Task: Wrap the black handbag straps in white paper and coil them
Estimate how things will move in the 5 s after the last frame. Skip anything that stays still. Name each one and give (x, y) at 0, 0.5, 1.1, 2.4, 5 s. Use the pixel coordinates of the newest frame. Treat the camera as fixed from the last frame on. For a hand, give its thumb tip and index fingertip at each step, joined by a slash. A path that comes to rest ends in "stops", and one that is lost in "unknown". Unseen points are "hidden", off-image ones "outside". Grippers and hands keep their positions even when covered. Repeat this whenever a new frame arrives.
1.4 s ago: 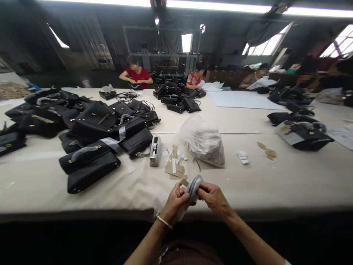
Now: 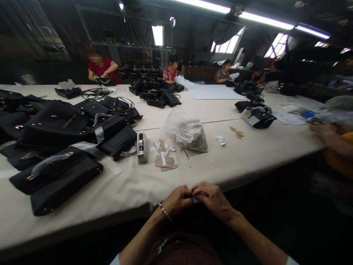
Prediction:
coiled strap wrapped in white paper: (194, 197) (196, 198) (199, 202) (128, 221) hidden
small cardboard strip: (193, 193) (195, 196) (198, 194) (124, 222) hidden
left hand: (191, 204)/(195, 206) (199, 204)/(201, 200) (200, 198)/(197, 196) (120, 223)/(126, 225) (145, 192)/(145, 187)
right hand: (197, 196)/(193, 198) (201, 193)/(201, 188) (201, 193)/(198, 194) (141, 152)/(142, 154) unknown

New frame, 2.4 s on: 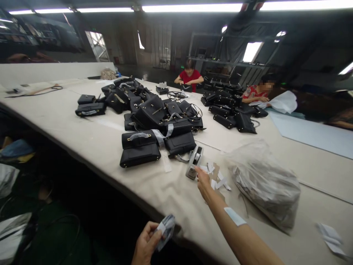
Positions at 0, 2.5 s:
left hand: (161, 228)/(161, 232) (181, 207)/(182, 201)

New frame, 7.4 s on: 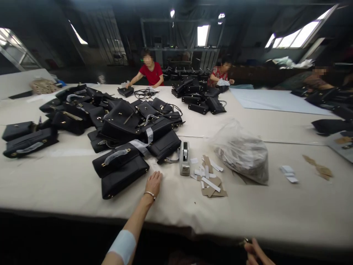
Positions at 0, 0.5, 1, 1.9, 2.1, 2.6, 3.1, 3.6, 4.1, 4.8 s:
black strap with gold clasp: hidden (262, 260) outside outside outside outside outside outside outside outside
long white paper sleeve: (147, 155) (151, 160) (188, 187) outside outside outside outside outside outside (319, 264)
left hand: (156, 182)/(163, 175) (176, 179)/(177, 180) outside/(268, 264) outside outside outside (322, 261)/outside (316, 259)/outside outside (322, 256)/(308, 260)

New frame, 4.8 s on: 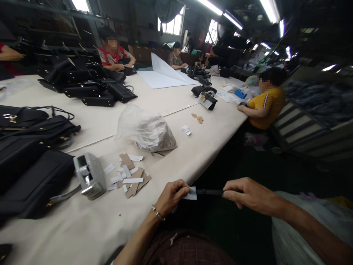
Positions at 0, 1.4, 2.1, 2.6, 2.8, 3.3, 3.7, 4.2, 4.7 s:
black strap with gold clasp: (208, 192) (212, 201) (208, 197) (206, 197) (212, 194) (211, 207) (212, 215) (211, 214) (212, 205)
long white paper sleeve: (191, 194) (203, 200) (200, 195) (201, 196) (203, 199) (200, 212) (204, 218) (206, 216) (204, 203)
left hand: (190, 188)/(188, 196) (203, 194)/(202, 202) (199, 189)/(198, 197) (201, 189)/(202, 192) (203, 200)/(201, 201) (202, 208)/(205, 210) (208, 218)/(207, 220) (208, 215)/(207, 218) (207, 209)/(207, 205)
right hand: (222, 194)/(227, 203) (215, 203)/(224, 211) (210, 197)/(213, 207) (208, 196)/(210, 204) (217, 193)/(216, 204) (214, 206)/(217, 214) (218, 217)/(213, 222) (216, 213)/(213, 219) (220, 206)/(220, 213)

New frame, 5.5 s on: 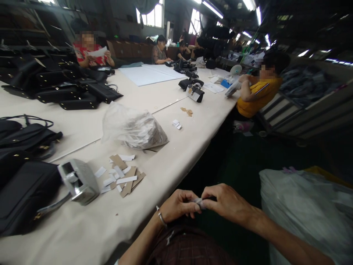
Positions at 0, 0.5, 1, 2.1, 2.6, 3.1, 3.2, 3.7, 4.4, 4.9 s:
black strap with gold clasp: (200, 202) (202, 200) (214, 188) (243, 167) (231, 161) (243, 151) (248, 151) (265, 150) (237, 150) (245, 147)
long white paper sleeve: (199, 203) (199, 202) (202, 195) (242, 171) (195, 192) (200, 196) (206, 189) (262, 162) (236, 151) (244, 149)
left hand: (201, 209)/(202, 209) (203, 195)/(203, 206) (205, 191)/(207, 192) (245, 164)/(240, 170) (197, 189)/(192, 193) (201, 191)/(197, 193) (208, 183)/(204, 183) (264, 151)/(255, 154) (234, 158)/(230, 161) (242, 159)/(240, 164)
right hand: (205, 203)/(205, 206) (208, 200)/(210, 206) (225, 184)/(227, 189) (248, 167)/(250, 167) (268, 141)/(265, 140) (290, 123)/(285, 125) (294, 125)/(282, 126) (277, 147)/(246, 134) (249, 145)/(235, 145) (263, 139)/(250, 140)

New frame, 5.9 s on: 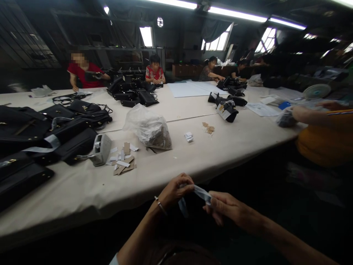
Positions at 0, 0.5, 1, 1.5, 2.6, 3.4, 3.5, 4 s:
black strap with gold clasp: (202, 194) (209, 174) (194, 193) (208, 159) (193, 191) (197, 182) (196, 183) (195, 194)
long white paper sleeve: (201, 194) (209, 174) (194, 193) (208, 159) (193, 191) (197, 182) (196, 183) (195, 194)
left hand: (197, 189)/(196, 192) (207, 197)/(210, 202) (185, 184)/(184, 188) (200, 192)/(202, 193) (179, 181)/(188, 191) (190, 197)/(191, 197) (189, 196)/(189, 197) (188, 201)/(187, 204)
right hand: (209, 200)/(208, 215) (212, 166)/(205, 162) (199, 193)/(200, 209) (216, 155)/(206, 150) (203, 169)/(191, 186) (192, 202)/(194, 192) (191, 205)/(194, 195) (191, 205)/(199, 207)

